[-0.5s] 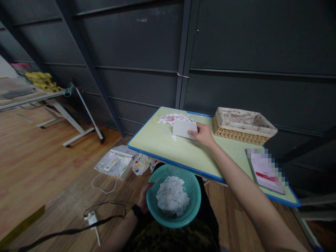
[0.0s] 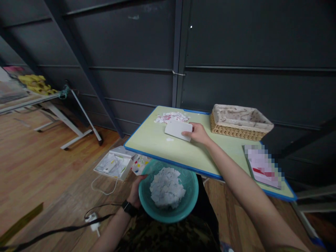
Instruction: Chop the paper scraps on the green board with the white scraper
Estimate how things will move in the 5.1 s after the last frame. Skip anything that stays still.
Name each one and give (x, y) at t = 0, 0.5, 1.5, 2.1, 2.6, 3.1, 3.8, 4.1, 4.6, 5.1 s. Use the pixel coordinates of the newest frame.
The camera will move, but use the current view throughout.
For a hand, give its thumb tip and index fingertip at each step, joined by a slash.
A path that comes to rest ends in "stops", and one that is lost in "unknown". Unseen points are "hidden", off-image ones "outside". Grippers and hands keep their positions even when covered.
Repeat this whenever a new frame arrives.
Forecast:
white plastic scraper: (178, 130) (174, 140) (174, 133) (193, 117) (187, 120) (197, 118) (190, 124) (188, 125) (193, 130) (181, 129)
teal plastic basket of paper scraps: (169, 190) (166, 189) (166, 189) (178, 200) (176, 194) stops
small clump of white paper scraps: (170, 140) (166, 149) hidden hidden hidden hidden hidden hidden hidden hidden
left hand: (149, 177)/(150, 176) (144, 173)/(148, 172) (145, 173)/(148, 171) (157, 185)/(162, 181) stops
right hand: (183, 133)/(187, 132) (180, 144)/(180, 140) (180, 136)/(181, 133) (197, 119)/(198, 123) (193, 123)/(194, 121) (202, 120)/(203, 120) (197, 126)/(196, 125) (195, 127)/(195, 128) (195, 132)/(199, 132) (186, 134)/(189, 131)

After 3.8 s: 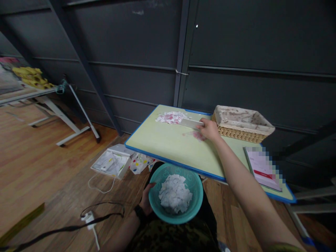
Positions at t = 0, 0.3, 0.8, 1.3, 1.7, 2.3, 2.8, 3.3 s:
white plastic scraper: (192, 124) (190, 125) (195, 131) (183, 130) (193, 130) (192, 117) (187, 119) (189, 121)
right hand: (198, 127)/(198, 126) (197, 128)/(197, 129) (197, 133)/(201, 132) (188, 134)/(191, 131) (196, 135)/(196, 133) (196, 123)/(198, 121) (192, 122)/(194, 123) (195, 121)/(197, 124)

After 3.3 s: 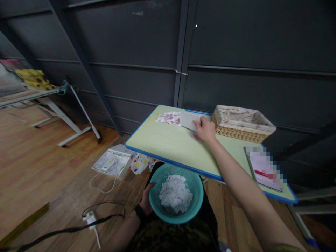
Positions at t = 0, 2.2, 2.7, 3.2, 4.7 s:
white plastic scraper: (190, 121) (188, 122) (186, 122) (186, 122) (177, 133)
teal plastic basket of paper scraps: (176, 194) hidden hidden hidden (163, 190)
right hand: (195, 121)/(197, 123) (194, 122)/(197, 124) (192, 123)/(194, 125) (192, 122)/(194, 125) (185, 132)/(185, 130)

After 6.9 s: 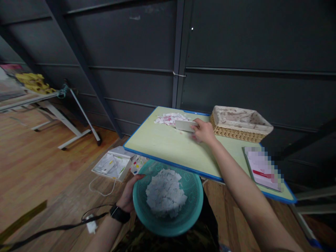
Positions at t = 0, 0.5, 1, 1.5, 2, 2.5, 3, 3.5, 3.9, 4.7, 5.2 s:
white plastic scraper: (185, 126) (186, 128) (188, 126) (182, 130) (177, 148) (195, 123) (197, 124) (195, 124) (195, 126) (193, 127) (197, 129)
right hand: (193, 127)/(191, 124) (193, 129)/(193, 130) (194, 127)/(194, 127) (189, 131)/(190, 132) (183, 147)/(185, 143) (199, 123)/(201, 119) (203, 124)/(202, 121) (202, 124)/(201, 121) (201, 124)/(200, 121) (199, 125)/(198, 122) (201, 126)/(200, 123)

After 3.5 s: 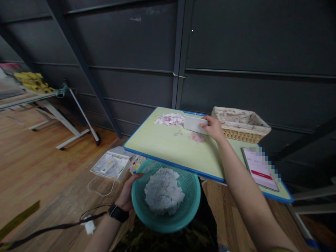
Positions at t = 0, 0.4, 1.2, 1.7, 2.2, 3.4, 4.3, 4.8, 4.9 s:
white plastic scraper: (195, 125) (194, 126) (193, 128) (197, 129) (182, 150) (183, 127) (189, 129) (167, 135) (161, 141)
right hand: (201, 124)/(200, 122) (201, 125)/(200, 122) (198, 126)/(197, 122) (201, 126)/(199, 124) (187, 145)/(186, 140) (191, 129)/(189, 128) (195, 129)/(196, 129) (177, 143)/(173, 140) (171, 151)/(166, 148)

